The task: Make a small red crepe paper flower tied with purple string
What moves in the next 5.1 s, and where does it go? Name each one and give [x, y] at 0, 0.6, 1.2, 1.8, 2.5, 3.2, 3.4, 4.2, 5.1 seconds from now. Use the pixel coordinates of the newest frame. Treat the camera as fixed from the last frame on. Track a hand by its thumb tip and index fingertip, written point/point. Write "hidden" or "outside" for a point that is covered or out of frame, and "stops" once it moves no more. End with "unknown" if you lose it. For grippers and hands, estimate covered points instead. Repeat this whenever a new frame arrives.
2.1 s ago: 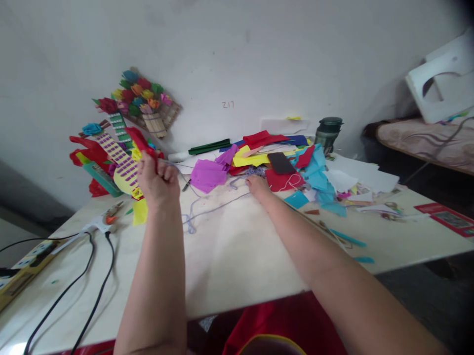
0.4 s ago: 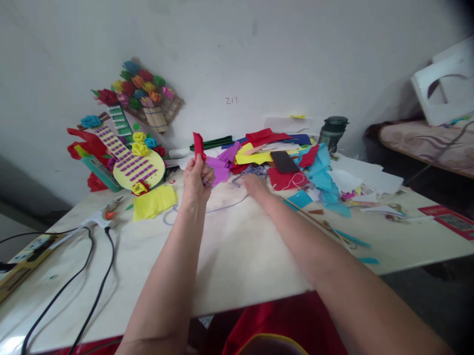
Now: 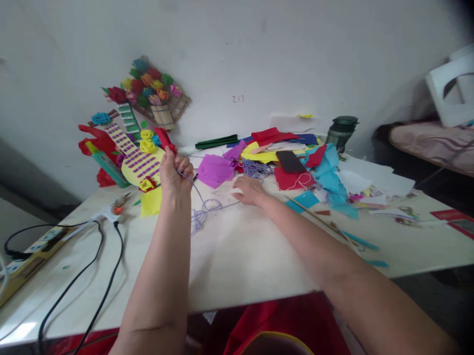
folded red crepe paper: [167, 145] [182, 154] [197, 167] [204, 179] [210, 180] [211, 180] [212, 180] [214, 180] [207, 178]
bundle of purple string: [233, 193] [245, 181] [250, 174] [246, 173] [252, 176] [257, 178] stops
black-handled scissors: hidden hidden hidden hidden hidden hidden hidden [250, 142] [230, 182]
left hand: [164, 141]/[175, 152] [183, 153]/[189, 160] [200, 167]/[201, 174] [207, 179]/[206, 184] [211, 181]/[212, 182] [212, 181]/[213, 183] [212, 180]/[213, 182] [215, 182]/[216, 184] [210, 176]/[210, 180]
right hand: [233, 194]/[233, 188] [280, 152]/[280, 153] [262, 181]/[261, 179] [251, 173]/[246, 170] [251, 168]/[249, 170] [253, 171]/[251, 170] [251, 172]/[250, 171] [253, 136]/[251, 138] [233, 174]/[233, 176]

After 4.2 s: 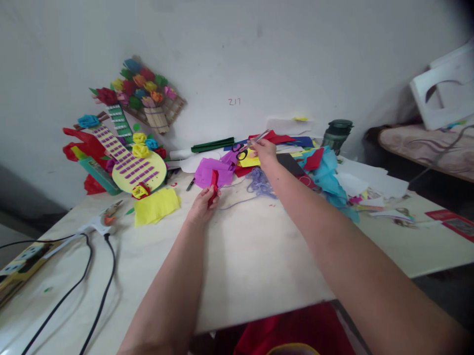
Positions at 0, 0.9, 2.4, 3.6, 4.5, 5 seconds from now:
folded red crepe paper: [214, 186] [206, 184] [208, 185] [240, 173] [224, 168] [220, 170]
black-handled scissors: [249, 146] [230, 187] [251, 176] [260, 170] [259, 176] [251, 178]
left hand: [215, 189]/[215, 190] [209, 182]/[209, 186] [211, 187]/[208, 193] [244, 171]/[243, 176] [226, 169]/[226, 174] [222, 169]/[225, 175]
right hand: [252, 140]/[250, 142] [233, 179]/[233, 181] [250, 171]/[247, 178] [262, 167]/[253, 173] [260, 171]/[254, 182] [251, 173]/[245, 185]

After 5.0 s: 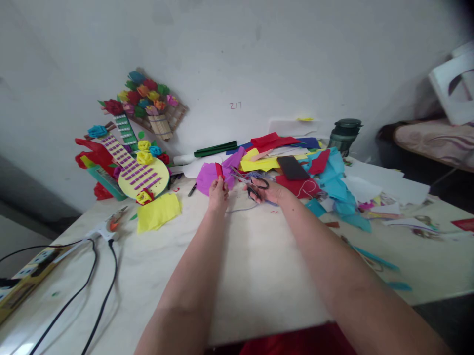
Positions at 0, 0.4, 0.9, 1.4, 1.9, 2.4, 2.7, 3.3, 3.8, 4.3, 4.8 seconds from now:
folded red crepe paper: [220, 176] [224, 174] [229, 171] [224, 174] [204, 169] [215, 166] [202, 178] [211, 203] [221, 210] [224, 213] [230, 220]
short piece of purple string: hidden hidden hidden hidden [224, 204] [229, 208] [223, 211] [238, 212] [236, 214] [241, 211] [238, 215]
black-handled scissors: [250, 184] [240, 187] [241, 188] [242, 176] [252, 184] [256, 185] [258, 189] stops
right hand: [251, 179]/[245, 190] [242, 185]/[237, 194] [240, 184]/[236, 194] [240, 176]/[238, 181] [247, 187]/[250, 188] [256, 183]/[255, 182] [225, 194]/[218, 192] [233, 203]/[237, 205] [234, 216]/[236, 217] [240, 211]/[240, 213] [237, 214]/[239, 214]

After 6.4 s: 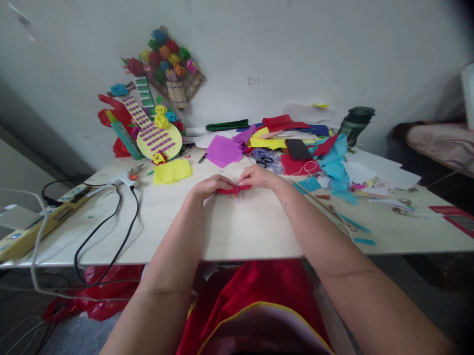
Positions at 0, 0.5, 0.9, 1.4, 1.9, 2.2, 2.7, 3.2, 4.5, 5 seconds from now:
folded red crepe paper: [233, 189] [233, 189] [236, 190] [243, 192] [234, 171] [230, 170] [229, 168] [230, 166] [230, 169] [231, 172]
short piece of purple string: [238, 190] [237, 190] [238, 192] [242, 192] [234, 177] [233, 177] [232, 173] [232, 173] [232, 176] [233, 177]
left hand: [232, 189]/[237, 191] [233, 185]/[237, 192] [238, 190]/[238, 194] [242, 194]/[241, 196] [233, 173]/[233, 175] [231, 171]/[230, 173] [230, 170]/[229, 173] [231, 169]/[230, 171] [231, 171]/[230, 174] [233, 173]/[231, 177]
right hand: [240, 185]/[237, 186] [240, 185]/[238, 186] [239, 184]/[240, 187] [242, 183]/[241, 183] [236, 175]/[237, 178] [237, 172]/[234, 172] [236, 172]/[234, 172] [234, 170]/[234, 174] [235, 176]/[234, 182] [235, 178]/[232, 181]

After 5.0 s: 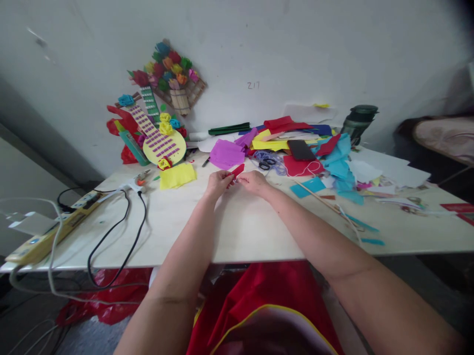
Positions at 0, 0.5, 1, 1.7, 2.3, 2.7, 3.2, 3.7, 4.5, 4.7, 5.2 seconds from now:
folded red crepe paper: [234, 175] [234, 177] [241, 184] [250, 189] [242, 168] [240, 169] [237, 178] [235, 174] [236, 173] stops
short piece of purple string: [236, 179] [236, 181] [240, 180] [247, 186] [241, 178] stops
left hand: [237, 176]/[235, 179] [235, 180]/[234, 183] [241, 186]/[241, 190] [249, 191]/[247, 197] [239, 176]/[241, 177] [238, 175]/[240, 176] [231, 168]/[240, 178] [237, 174]/[238, 176] stops
right hand: [238, 180]/[235, 183] [239, 180]/[237, 183] [240, 177]/[241, 181] [245, 181]/[248, 184] [246, 173]/[245, 170] [238, 171]/[242, 173] stops

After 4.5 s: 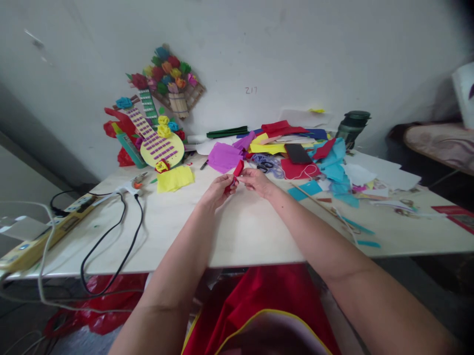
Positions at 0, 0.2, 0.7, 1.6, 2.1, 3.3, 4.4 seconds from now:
folded red crepe paper: [235, 177] [235, 176] [237, 173] [232, 170] [230, 169] [230, 167] [237, 168]
left hand: [235, 178]/[234, 180] [236, 178]/[234, 180] [238, 177]/[236, 179] [233, 173]/[231, 174] [229, 175]/[228, 174] [229, 172]/[228, 172] [235, 175]/[235, 173]
right hand: [237, 178]/[237, 177] [238, 178]/[238, 177] [237, 178]/[238, 177] [236, 175]/[235, 173] [239, 169]/[239, 174] [234, 174]/[235, 179] [235, 172]/[245, 170]

